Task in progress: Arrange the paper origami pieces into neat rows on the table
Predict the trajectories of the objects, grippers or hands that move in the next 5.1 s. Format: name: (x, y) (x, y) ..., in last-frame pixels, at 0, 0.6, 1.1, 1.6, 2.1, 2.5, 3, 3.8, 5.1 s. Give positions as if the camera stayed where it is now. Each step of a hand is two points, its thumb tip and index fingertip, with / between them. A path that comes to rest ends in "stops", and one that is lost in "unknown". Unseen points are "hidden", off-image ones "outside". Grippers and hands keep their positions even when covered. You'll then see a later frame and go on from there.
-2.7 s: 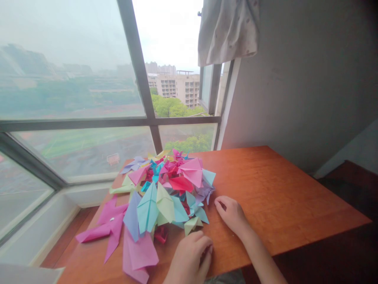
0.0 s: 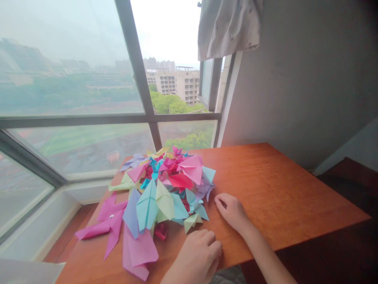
left hand: (218, 253)/(218, 258) (214, 250)/(216, 255) (212, 247)/(215, 253) (210, 243)/(214, 248) (207, 239)/(212, 244) (208, 241)/(212, 246) stops

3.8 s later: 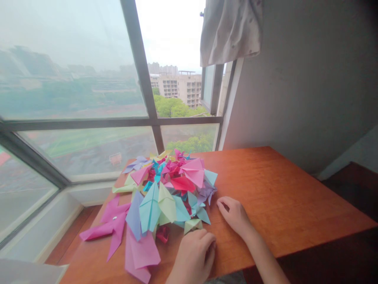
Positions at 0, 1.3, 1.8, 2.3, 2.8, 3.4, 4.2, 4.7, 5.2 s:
right hand: (220, 203)/(217, 206) (220, 203)/(217, 207) (220, 203)/(217, 207) (220, 203)/(216, 207) (220, 203)/(217, 207) (220, 203)/(216, 207) (220, 202)/(217, 207) (205, 162)/(206, 162) (201, 160)/(202, 156)

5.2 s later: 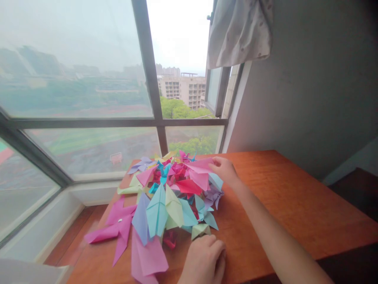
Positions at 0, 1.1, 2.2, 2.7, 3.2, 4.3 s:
pink paper airplane: (201, 165) (230, 221) (225, 159) stops
left hand: (218, 254)/(224, 257) (220, 233)/(226, 236) (218, 240)/(227, 239) unknown
right hand: (208, 163)/(209, 159) (236, 232)/(236, 237) (229, 164)/(229, 163) (228, 161)/(229, 162) (235, 166)/(234, 168) (208, 179)/(204, 169)

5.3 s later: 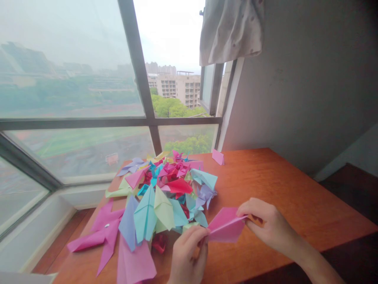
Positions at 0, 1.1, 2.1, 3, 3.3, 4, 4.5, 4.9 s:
pink paper airplane: (226, 226) (247, 178) (230, 155) stops
left hand: (206, 240)/(212, 237) (202, 238)/(202, 226) (190, 209)/(193, 199) unknown
right hand: (244, 217)/(240, 221) (253, 187)/(253, 189) (232, 159)/(234, 159) (234, 161)/(234, 160) (199, 183)/(196, 181) (210, 177)/(210, 174) (199, 169)/(198, 167) (203, 168)/(202, 168)

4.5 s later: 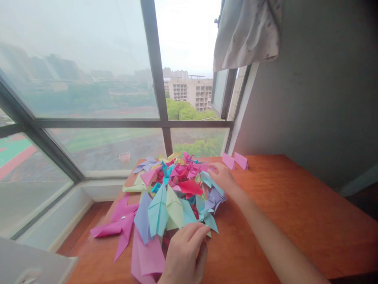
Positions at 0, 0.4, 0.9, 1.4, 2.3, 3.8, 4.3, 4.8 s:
pink paper airplane: (203, 167) (205, 168) (212, 165) (218, 210) (223, 213) (253, 159) stops
left hand: (203, 241)/(213, 233) (204, 245)/(215, 238) (198, 229)/(206, 219) (197, 219)/(193, 200) (210, 235)/(216, 234) unknown
right hand: (210, 171)/(208, 169) (213, 170)/(212, 171) (227, 167)/(223, 167) (244, 208)/(235, 207) (218, 231)/(222, 239) (257, 164)/(259, 164) (263, 160)/(264, 158) (246, 178)/(244, 174)

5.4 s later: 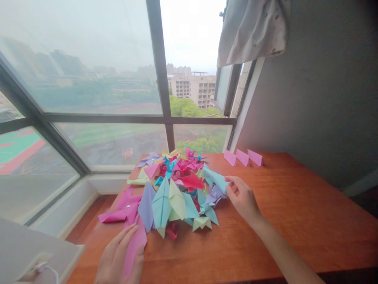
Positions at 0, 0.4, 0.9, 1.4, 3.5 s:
pink paper airplane: (136, 244) (143, 245) (150, 246) (149, 246) (195, 231)
light blue paper airplane: (161, 204) (161, 204) (161, 204) (162, 195) (165, 196)
light green paper airplane: (177, 200) (177, 200) (177, 200) (173, 190) (183, 198)
left hand: (139, 250)/(138, 229) (143, 248)/(139, 229) (151, 245)/(147, 227) (145, 249)/(142, 230) unknown
right hand: (228, 186)/(225, 180) (231, 186)/(227, 180) (167, 227)/(163, 213) (174, 211)/(169, 202) (216, 230)/(205, 232)

